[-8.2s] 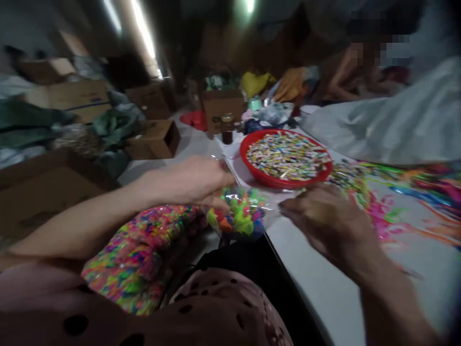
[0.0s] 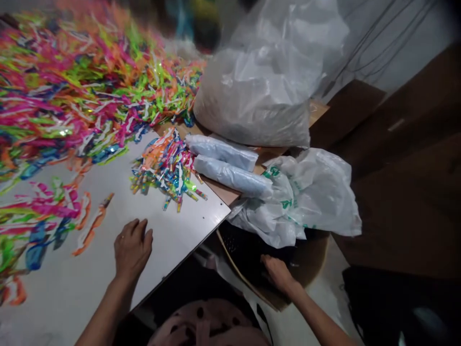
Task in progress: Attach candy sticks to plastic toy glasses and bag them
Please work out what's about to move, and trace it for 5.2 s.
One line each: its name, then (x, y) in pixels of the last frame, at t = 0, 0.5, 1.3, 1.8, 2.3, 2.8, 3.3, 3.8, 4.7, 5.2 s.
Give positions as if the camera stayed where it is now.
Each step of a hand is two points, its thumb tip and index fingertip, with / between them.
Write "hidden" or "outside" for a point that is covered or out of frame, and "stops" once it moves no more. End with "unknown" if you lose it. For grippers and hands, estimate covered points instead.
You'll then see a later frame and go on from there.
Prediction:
black plastic grid holder: hidden (224, 223) (119, 280) (123, 274) (125, 270) (119, 282) (114, 269) (119, 270) (119, 262) (117, 263)
orange toy stick: hidden hidden (125, 197) (141, 218) (83, 245) (108, 251) (61, 276) (69, 270) (50, 281) (41, 290)
orange toy stick: (94, 224) (94, 224) (94, 224) (94, 224) (94, 224) (94, 224) (87, 231) (137, 232) (82, 277) (78, 281)
left hand: (149, 230)/(146, 221) (155, 243)/(160, 231) (106, 255)/(109, 246) (122, 300)/(127, 278) (129, 297)/(123, 284) (127, 291)/(122, 286) (113, 288)/(111, 281) (116, 287)/(113, 277) (109, 288)/(110, 274) (108, 289)/(109, 274)
right hand: (270, 272)/(260, 263) (226, 224)/(231, 220) (127, 221)/(127, 222) (152, 233)/(151, 220) (91, 275)/(103, 264) (91, 276)/(94, 275) (93, 223)/(87, 222) (96, 266)/(103, 264) (124, 191)/(127, 193) (122, 168)/(125, 170)

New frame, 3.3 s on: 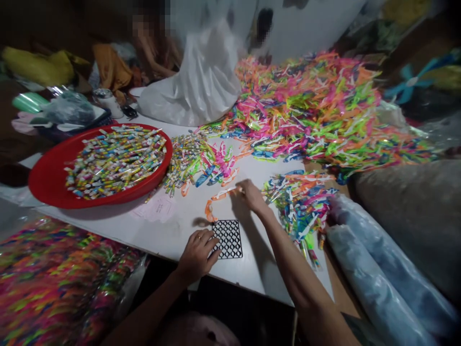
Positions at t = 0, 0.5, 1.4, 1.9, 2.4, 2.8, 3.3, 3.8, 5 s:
black plastic grid holder: (227, 239) (228, 243) (231, 239) (230, 237) (230, 236) (228, 236) (225, 237) (231, 227) (233, 225)
orange toy stick: (210, 210) (213, 211) (207, 209) (202, 208) (210, 207) (210, 206) (214, 207) (210, 200) hidden
orange toy stick: (225, 193) (253, 231) (209, 218) (206, 218) (211, 216) (214, 214) (217, 217) (211, 210) hidden
orange toy stick: hidden hidden hidden hidden (233, 203) (243, 203) (238, 218) (215, 216) hidden
left hand: (219, 251)/(220, 244) (220, 252)/(221, 242) (218, 249)/(223, 240) (217, 247)/(223, 239) (218, 247)/(222, 238) (214, 236)/(213, 227) (218, 240)/(220, 228) (222, 235)/(218, 225) (240, 194)/(235, 185)
right hand: (238, 196)/(234, 191) (228, 229)/(227, 229) (266, 194)/(262, 195) (278, 179)/(274, 180) (246, 218)/(246, 220) (241, 217)/(244, 217) (221, 231)/(224, 229) (268, 201)/(271, 194) (221, 235)/(221, 234)

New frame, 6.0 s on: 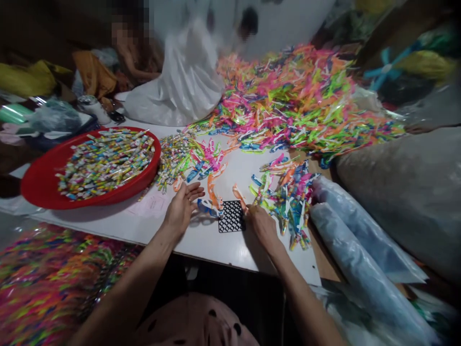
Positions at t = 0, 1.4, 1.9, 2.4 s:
blue toy stick: (207, 210) (206, 207) (210, 205) (203, 201)
orange toy stick: (240, 199) (214, 208) hidden hidden
green toy stick: (258, 196) (256, 191) (255, 223) (211, 215)
left hand: (184, 184)/(199, 187) (219, 227)/(221, 217) (220, 225)/(222, 215) (216, 224)/(216, 222)
right hand: (250, 214)/(248, 213) (260, 199)/(261, 194) (234, 223)/(231, 221) (230, 217)/(229, 216)

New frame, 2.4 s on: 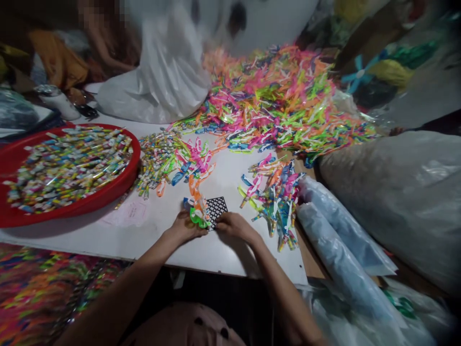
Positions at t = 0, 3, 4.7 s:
black plastic grid holder: (215, 212) (207, 226) (210, 219)
blue toy stick: (188, 205) (184, 218) hidden
green toy stick: (198, 218) (192, 236) hidden
left hand: (204, 228)/(203, 225) (194, 242)/(197, 234) unknown
right hand: (217, 220)/(217, 218) (210, 218)/(208, 215) (229, 205)/(228, 205)

